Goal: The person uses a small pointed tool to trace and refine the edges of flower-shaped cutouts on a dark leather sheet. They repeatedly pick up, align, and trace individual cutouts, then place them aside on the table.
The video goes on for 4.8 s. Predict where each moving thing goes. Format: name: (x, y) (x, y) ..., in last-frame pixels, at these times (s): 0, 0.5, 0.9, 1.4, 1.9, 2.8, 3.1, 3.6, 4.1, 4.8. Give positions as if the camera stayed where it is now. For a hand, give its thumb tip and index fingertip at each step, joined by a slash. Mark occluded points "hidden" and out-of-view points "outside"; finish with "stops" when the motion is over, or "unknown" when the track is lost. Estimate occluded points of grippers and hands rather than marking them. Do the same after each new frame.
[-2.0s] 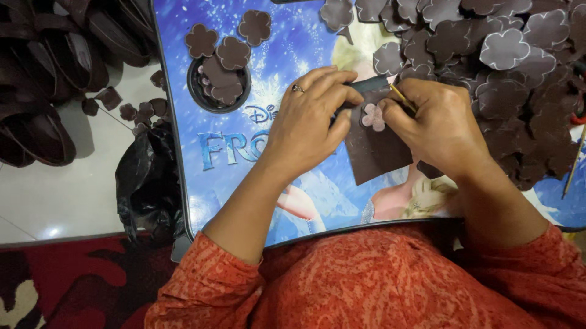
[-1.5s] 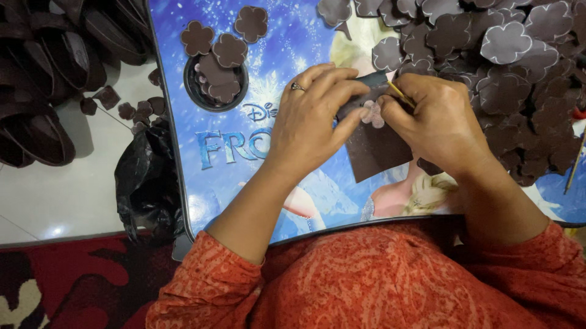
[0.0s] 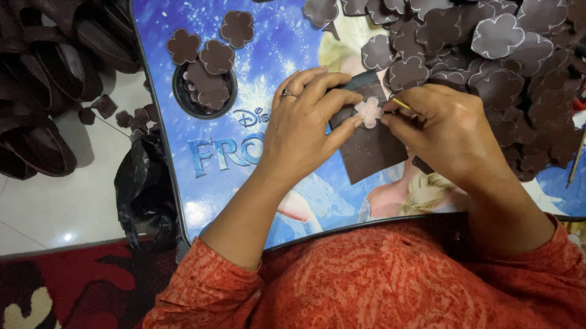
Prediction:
thin yellow tracing tool: (403, 106) (401, 110) (400, 110) (401, 111) (401, 111) (414, 120) (408, 119) (405, 121) (407, 116) (408, 105)
left hand: (358, 121)/(355, 100) (358, 122)/(353, 102) (350, 120)/(351, 101) (355, 123)/(352, 101) (354, 123)/(360, 102) (372, 150)/(368, 115) (363, 150)/(368, 117) (365, 151)/(367, 132) (363, 151)/(368, 119) (364, 147)/(369, 114)
right hand: (387, 118)/(390, 101) (386, 119)/(389, 102) (385, 118)/(387, 102) (385, 118)/(388, 102) (386, 117)/(389, 102) (387, 112)/(389, 113) (382, 113)/(386, 113) (378, 118)/(383, 117) (380, 111)/(381, 114) (381, 96)/(387, 104)

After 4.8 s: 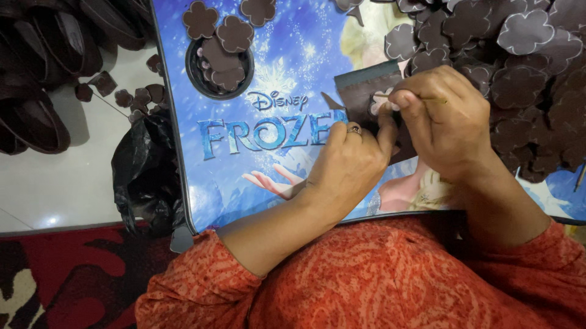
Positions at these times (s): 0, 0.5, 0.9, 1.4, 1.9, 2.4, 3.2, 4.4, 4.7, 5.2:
thin yellow tracing tool: (423, 101) (430, 94) (431, 93) (438, 90) (442, 94) (444, 94) (446, 95) (437, 101) (435, 104) (431, 107)
left hand: (372, 142)/(380, 108) (371, 142)/(382, 109) (382, 142)/(380, 115) (380, 141)/(383, 110) (384, 141)/(385, 107) (387, 142)/(385, 106) (386, 136)/(387, 104) (368, 112)/(383, 100) stops
right hand: (397, 90)/(401, 98) (410, 83)/(414, 96) (412, 83)/(414, 97) (416, 79)/(420, 88) (425, 81)/(427, 93) (422, 80)/(427, 96) (418, 83)/(429, 99) (407, 95)/(417, 102) (407, 98)/(417, 106) (401, 100)/(415, 108)

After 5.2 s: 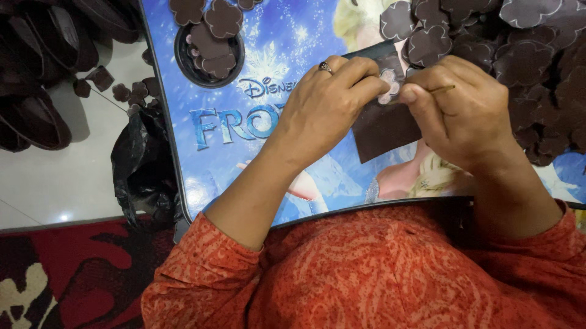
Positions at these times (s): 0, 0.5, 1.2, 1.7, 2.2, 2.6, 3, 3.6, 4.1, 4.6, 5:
pink flower template: (388, 85) (385, 86) (385, 85) (384, 86) (384, 88) (385, 85) (378, 89) (348, 60) (365, 74) (373, 81) (373, 81)
thin yellow tracing tool: (432, 90) (427, 95) (424, 95) (425, 96) (446, 89) (434, 85) (481, 72) (386, 87) (405, 80) (404, 76) (404, 73)
dark leather flower cutout: (388, 82) (386, 82) (386, 81) (385, 82) (385, 85) (385, 83) (377, 88) (368, 88) (386, 77) (497, 13) hidden
left hand: (367, 96)/(381, 86) (368, 94)/(381, 84) (369, 93)/(380, 84) (368, 93)/(380, 84) (366, 95)/(379, 87) (379, 104)/(375, 90) (372, 104)/(376, 73) (344, 64)/(341, 52) (354, 70)/(355, 59) (340, 54)/(346, 22) (128, 121)/(128, 132)
right hand: (401, 84)/(415, 92) (396, 89)/(404, 94) (393, 89)/(401, 88) (392, 90)/(404, 89) (411, 80)/(416, 89) (405, 76)/(418, 86) (462, 57)/(445, 74) (372, 107)/(380, 71) (393, 84)/(399, 68) (478, 28)/(494, 18) (397, 77)/(408, 59)

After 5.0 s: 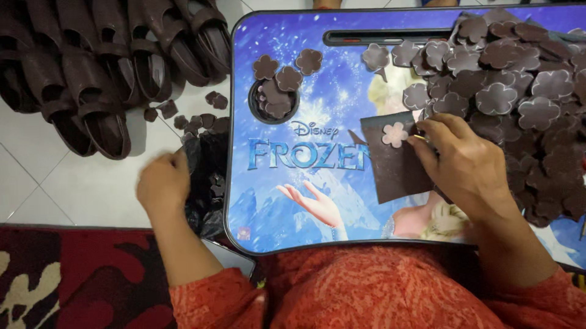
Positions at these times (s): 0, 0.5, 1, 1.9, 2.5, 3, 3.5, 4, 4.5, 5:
pink flower template: (395, 134) (395, 134) (395, 134) (395, 134) (395, 134) (395, 134) (395, 134) (391, 134) (386, 147) (429, 129)
thin yellow tracing tool: (418, 136) (412, 139) (400, 142) (394, 140) (403, 141) (413, 137) (412, 138) (398, 137) (387, 150) (457, 122)
bunch of dark leather cutouts: hidden hidden hidden hidden (146, 223) (304, 108) (323, 104) (337, 86) (327, 99) (315, 114)
dark leather flower cutout: hidden hidden hidden hidden hidden hidden hidden hidden (362, 90) (372, 160)
left hand: (181, 143)/(177, 153) (184, 150)/(169, 149) (192, 145)/(182, 149) (200, 142)/(195, 152) (155, 212)/(143, 207) (288, 115)/(292, 94) (314, 138)/(304, 101) (343, 102)/(341, 79) (352, 97)/(350, 87) (372, 160)/(367, 153)
right hand: (413, 139)/(423, 126) (406, 143)/(416, 128) (395, 146)/(407, 130) (390, 144)/(403, 131) (396, 144)/(409, 130) (406, 138)/(416, 129) (405, 141)/(415, 131) (385, 144)/(396, 121) (375, 154)/(387, 135) (428, 118)/(439, 118)

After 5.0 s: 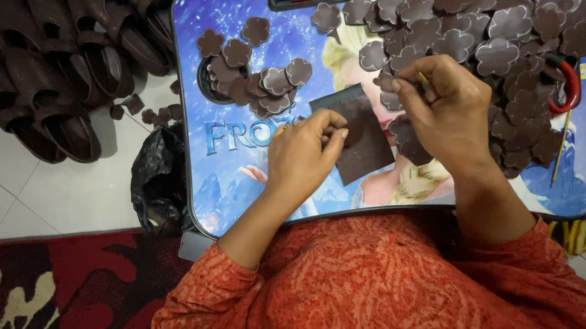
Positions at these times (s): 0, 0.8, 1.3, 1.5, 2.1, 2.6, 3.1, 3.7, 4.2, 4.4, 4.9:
pink flower template: (388, 90) (374, 105) (361, 118) (360, 119) (363, 116) (363, 118) stops
thin yellow tracing tool: (424, 80) (418, 90) (385, 107) (383, 109) (384, 109) (390, 109) (384, 106) (384, 105) (382, 105) (386, 105) (397, 110)
dark leather flower cutout: (343, 131) (357, 121) (352, 125) (352, 126) (351, 126) (351, 125) stops
left hand: (343, 130)/(338, 125) (354, 140)/(346, 106) (356, 139)/(347, 111) (356, 138)/(348, 113) (356, 139)/(346, 112) (356, 138)/(346, 112) (352, 136)/(348, 114) (344, 126)/(347, 113) (352, 128)/(348, 110) (356, 128)/(347, 117) (355, 129)/(346, 117)
right hand: (395, 79)/(406, 78) (387, 97)/(388, 91) (375, 114)/(373, 102) (375, 113)/(372, 102) (373, 126)/(375, 100) (378, 116)/(378, 106) (376, 114)/(375, 102) (373, 112)/(375, 102) (373, 112)/(376, 103) (376, 109)/(379, 101) (385, 115)/(387, 102)

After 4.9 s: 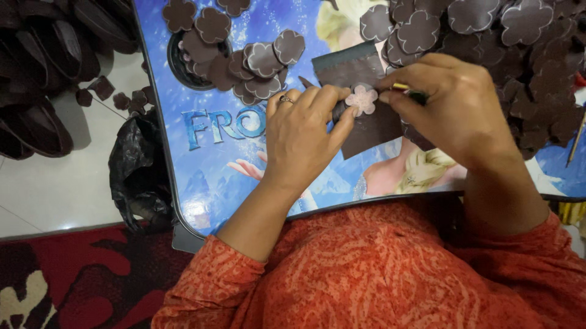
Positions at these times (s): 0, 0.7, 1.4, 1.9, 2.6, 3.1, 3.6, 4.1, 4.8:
pink flower template: (362, 100) (362, 100) (368, 94) (369, 90) (369, 92) stops
thin yellow tracing tool: (401, 87) (391, 90) (431, 78) (402, 90) (399, 99) (397, 100) (396, 104) (396, 106) (398, 91)
dark leather flower cutout: (354, 103) (354, 102) (365, 96) (366, 92) (366, 94) (363, 95) stops
left hand: (354, 110)/(344, 96) (355, 111)/(345, 94) (364, 130)/(366, 97) (368, 130)/(367, 103) (365, 132)/(368, 103) (364, 134)/(365, 106) (362, 134)/(364, 108) (363, 133)/(363, 109) (363, 133)/(366, 97)
right hand: (387, 93)/(390, 77) (378, 96)/(382, 81) (422, 69)/(398, 72) (380, 88)/(381, 92) (380, 99)/(386, 94) (375, 101)/(380, 97) (375, 106)/(381, 102) (374, 109)/(382, 106) (378, 89)/(381, 86)

